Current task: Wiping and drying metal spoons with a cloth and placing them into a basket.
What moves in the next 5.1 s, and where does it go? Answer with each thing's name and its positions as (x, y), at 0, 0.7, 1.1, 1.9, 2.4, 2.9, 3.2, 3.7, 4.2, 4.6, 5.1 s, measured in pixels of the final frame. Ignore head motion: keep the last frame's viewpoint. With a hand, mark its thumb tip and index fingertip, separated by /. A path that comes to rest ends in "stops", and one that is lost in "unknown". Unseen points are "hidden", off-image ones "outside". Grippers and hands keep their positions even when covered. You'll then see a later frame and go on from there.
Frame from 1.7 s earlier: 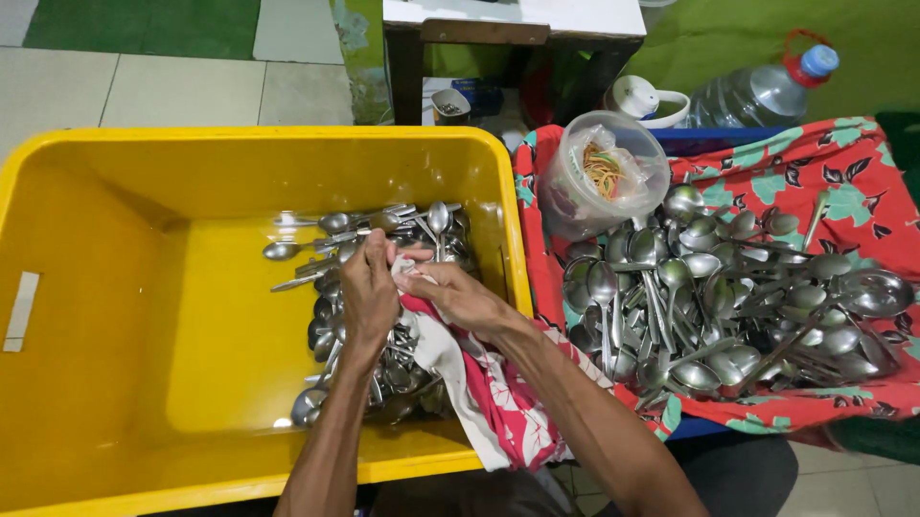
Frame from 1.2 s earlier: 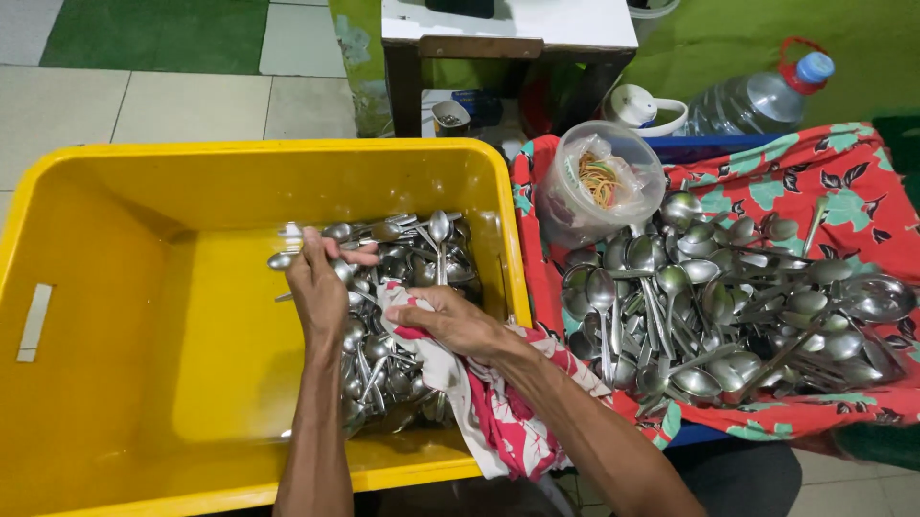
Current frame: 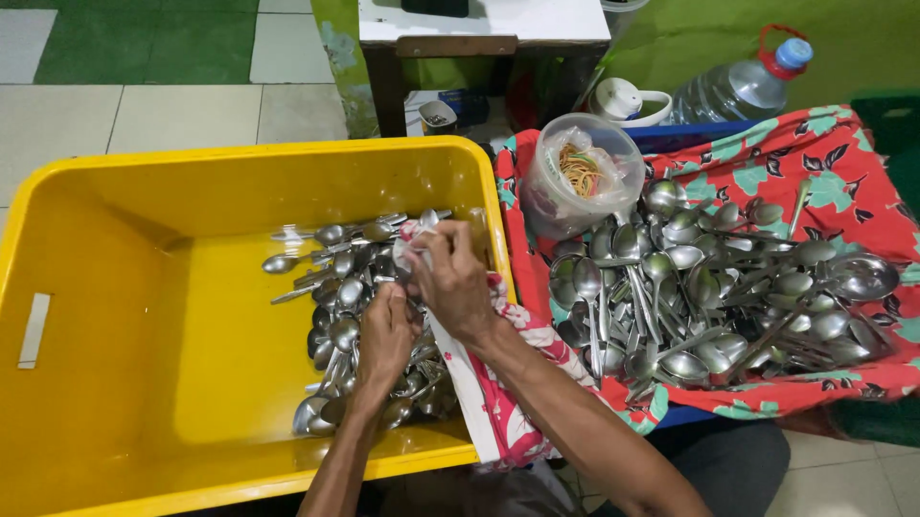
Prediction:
pink and white floral cloth: (496, 366) (502, 370) (489, 364) (464, 388) (461, 355) (490, 401) (499, 401) (546, 425) (636, 290) (495, 346) (484, 366)
metal spoon: (402, 273) (400, 277) (406, 272) (326, 289) (358, 322) (395, 358) (419, 383) stops
left hand: (394, 296)/(417, 299) (400, 299)/(410, 289) (406, 296)/(413, 272) (288, 217)/(318, 225) (384, 244)/(354, 210) (438, 463)/(430, 429) (479, 477)/(461, 433) (533, 465)/(536, 413) (620, 462)/(580, 392) (415, 375)/(411, 352) (413, 235)/(408, 238)
right hand: (408, 250)/(416, 241) (416, 276)/(407, 258) (420, 246)/(423, 221) (372, 337)/(367, 330) (436, 255)/(404, 241) (546, 288)/(533, 233) (592, 272)/(572, 257) (599, 457)/(555, 382) (689, 283)/(678, 225) (489, 233)/(468, 233) (438, 248)/(432, 257)

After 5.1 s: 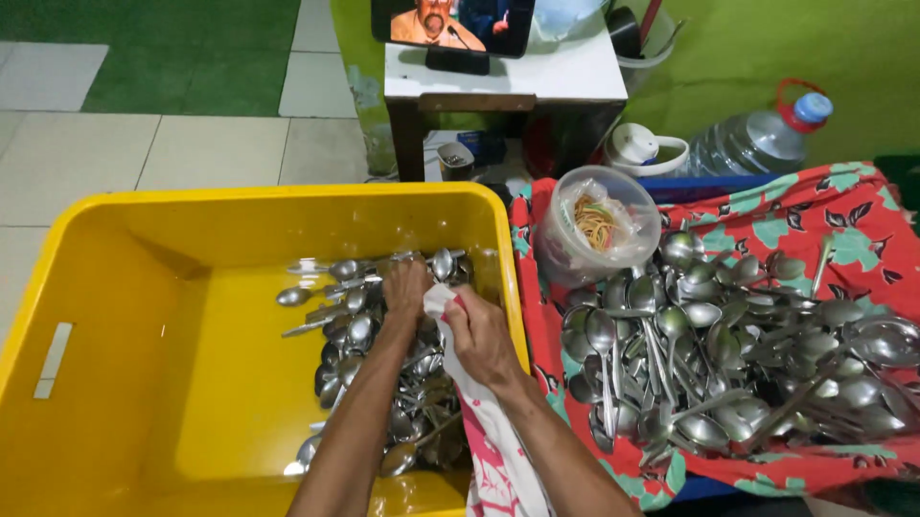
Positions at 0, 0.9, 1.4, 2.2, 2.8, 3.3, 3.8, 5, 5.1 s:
pink and white floral cloth: (492, 431) (470, 406) (472, 409) (498, 429) (507, 449) (485, 406) (465, 432) (484, 427) (481, 425)
metal spoon: hidden hidden hidden (393, 318) (393, 324) (393, 345) (380, 344) (420, 256) (413, 259)
left hand: (425, 275)/(420, 277) (432, 265)/(423, 260) (433, 258)/(431, 256) (377, 320)/(376, 319) (372, 317)/(374, 314) (336, 309)/(348, 311) (372, 329)/(376, 334) (441, 358)/(427, 393) (433, 353)/(419, 393)
right hand: (448, 303)/(441, 311) (438, 320)/(436, 321) (441, 316)/(436, 319) (448, 292)/(436, 270) (421, 309)/(409, 291) (443, 306)/(443, 301) (390, 354)/(396, 366) (432, 304)/(434, 310) (430, 306)/(432, 311)

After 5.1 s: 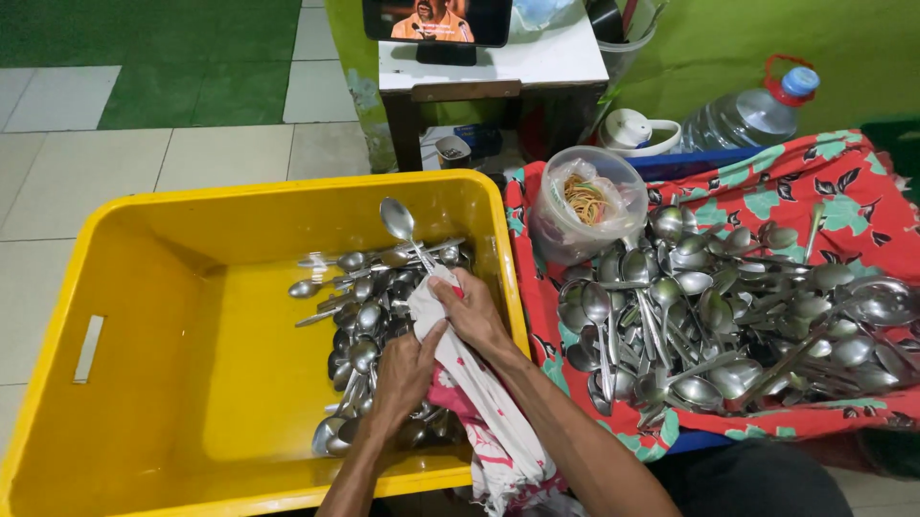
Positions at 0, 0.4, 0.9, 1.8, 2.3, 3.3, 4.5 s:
pink and white floral cloth: (483, 395) (482, 409) (473, 414) (469, 422) (480, 404) (476, 399) (503, 415)
metal spoon: (411, 241) (366, 293) (389, 305) (370, 317) (428, 235) (337, 272) (408, 313)
left hand: (435, 330)/(424, 370) (330, 293)/(331, 286) (377, 302)/(387, 306) (329, 302)/(343, 307) (437, 338)/(437, 331) (333, 304)/(357, 302) (400, 336)/(416, 351)
right hand: (429, 284)/(432, 290) (410, 322)/(417, 331) (408, 323)/(417, 342) (401, 346)/(421, 361) (437, 276)/(440, 296) (429, 296)/(427, 315) (421, 282)/(425, 284)

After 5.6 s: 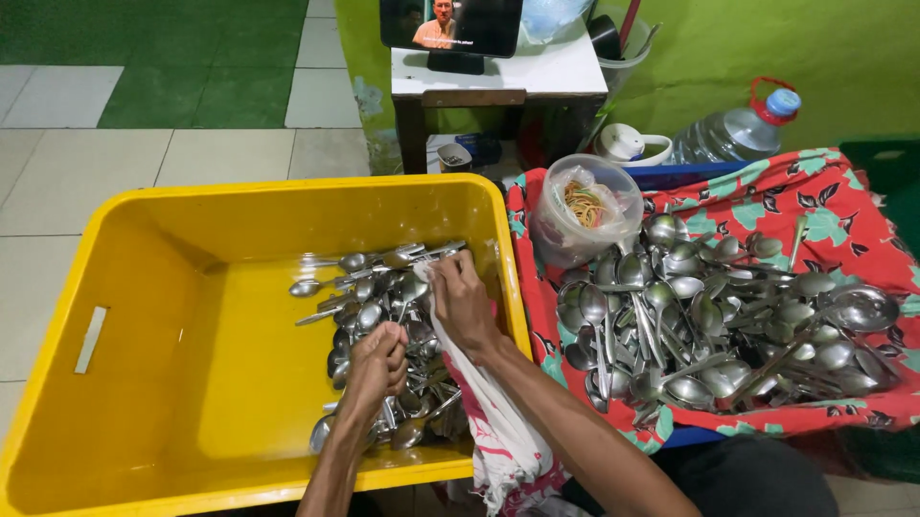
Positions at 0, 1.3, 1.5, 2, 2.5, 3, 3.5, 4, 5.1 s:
pink and white floral cloth: (496, 414) (497, 408) (503, 435) (488, 410) (484, 406) (490, 428) (479, 397) (486, 428) (474, 439)
metal spoon: (404, 307) (427, 310) (412, 315) (422, 310) (407, 307) (406, 316) (437, 292) (405, 294) (384, 260)
left hand: (392, 331)/(402, 342) (414, 336)/(422, 347) (406, 334)/(416, 343) (401, 337)/(406, 328) (400, 337)/(406, 345) (404, 333)/(412, 346) (431, 331)/(441, 339) (403, 274)/(415, 262) (376, 259)/(379, 259)
right hand: (431, 273)/(430, 270) (449, 265)/(444, 261) (422, 292)/(416, 290) (443, 266)/(442, 294) (451, 284)/(442, 269) (416, 307)/(411, 305) (465, 265)/(436, 268) (406, 324)/(411, 346) (401, 386)/(405, 376)

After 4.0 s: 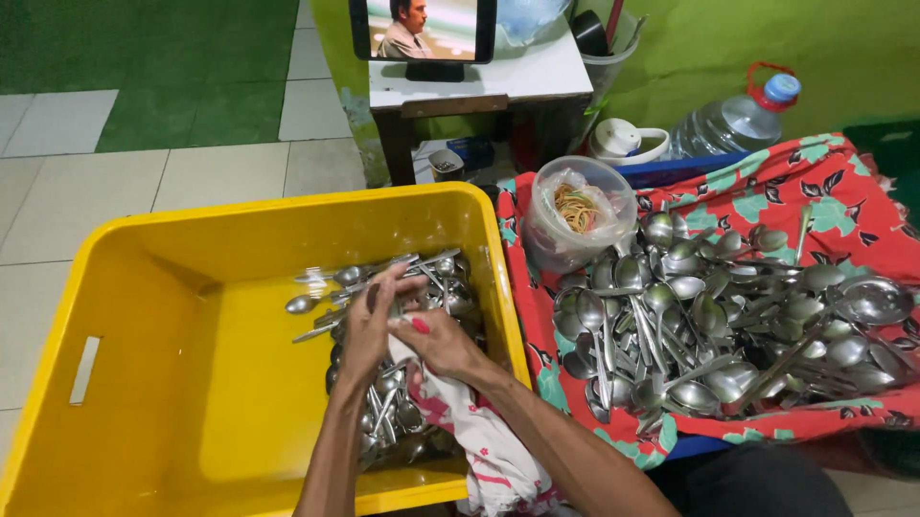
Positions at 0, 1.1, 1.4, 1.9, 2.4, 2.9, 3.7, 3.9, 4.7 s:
pink and white floral cloth: (482, 431) (473, 440) (453, 428) (441, 411) (482, 394) (468, 403) (471, 391) (471, 394) (465, 411)
metal spoon: (394, 299) (375, 263) hidden hidden hidden hidden hidden hidden hidden
metal spoon: hidden hidden hidden hidden (335, 309) (415, 327) (358, 372) (355, 381) (385, 312)
left hand: (390, 279)/(403, 266) (367, 263)/(370, 262) (386, 269)/(361, 280) (360, 251)/(351, 246) (277, 270)/(293, 278) (372, 278)/(382, 292) (384, 298)/(395, 316) (380, 297)/(392, 316) (380, 285)/(390, 293)
right hand: (396, 329)/(403, 352) (396, 391)/(401, 380) (405, 370)/(394, 365) (394, 343)/(397, 353) (434, 297)/(447, 289) (405, 305)/(396, 297) (440, 296)/(432, 288) (436, 325)/(417, 303) (403, 330)/(406, 342)

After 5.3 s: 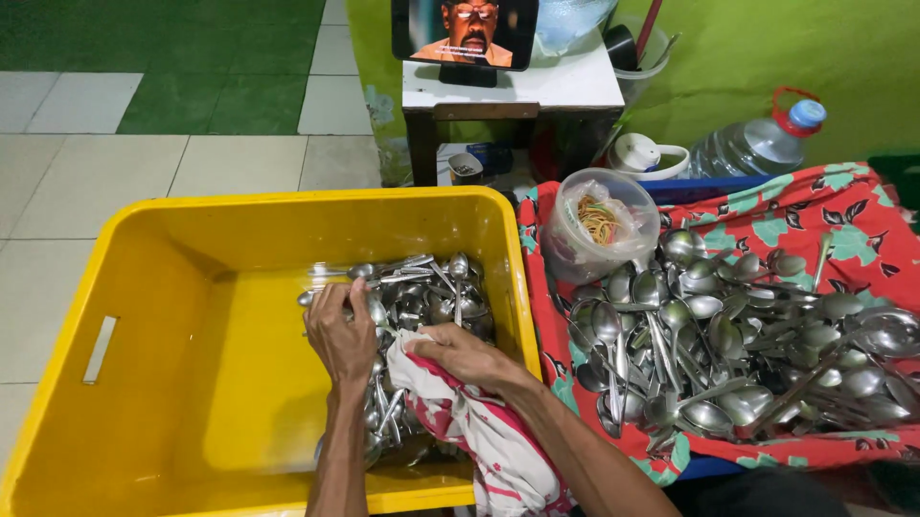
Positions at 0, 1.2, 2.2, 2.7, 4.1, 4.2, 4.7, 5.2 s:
pink and white floral cloth: (482, 424) (479, 425) (493, 421) (506, 431) (504, 427) (505, 429) (508, 443) (499, 423)
metal spoon: (385, 325) (386, 293) (410, 316) (426, 326) (433, 326) (437, 327) (424, 338) (437, 330)
left hand: (357, 282)/(367, 297) (399, 305)/(418, 299) (402, 326)/(424, 328) (425, 339)/(438, 357) (430, 340)/(444, 357) (430, 340)/(444, 361) (411, 370)/(415, 349) (441, 357)/(442, 345)
right hand: (413, 349)/(423, 365) (415, 334)/(422, 346) (449, 304)/(439, 295) (432, 316)/(433, 321) (451, 299)/(440, 294) (453, 296)/(444, 292) (431, 331)/(435, 332) (431, 306)/(447, 294)

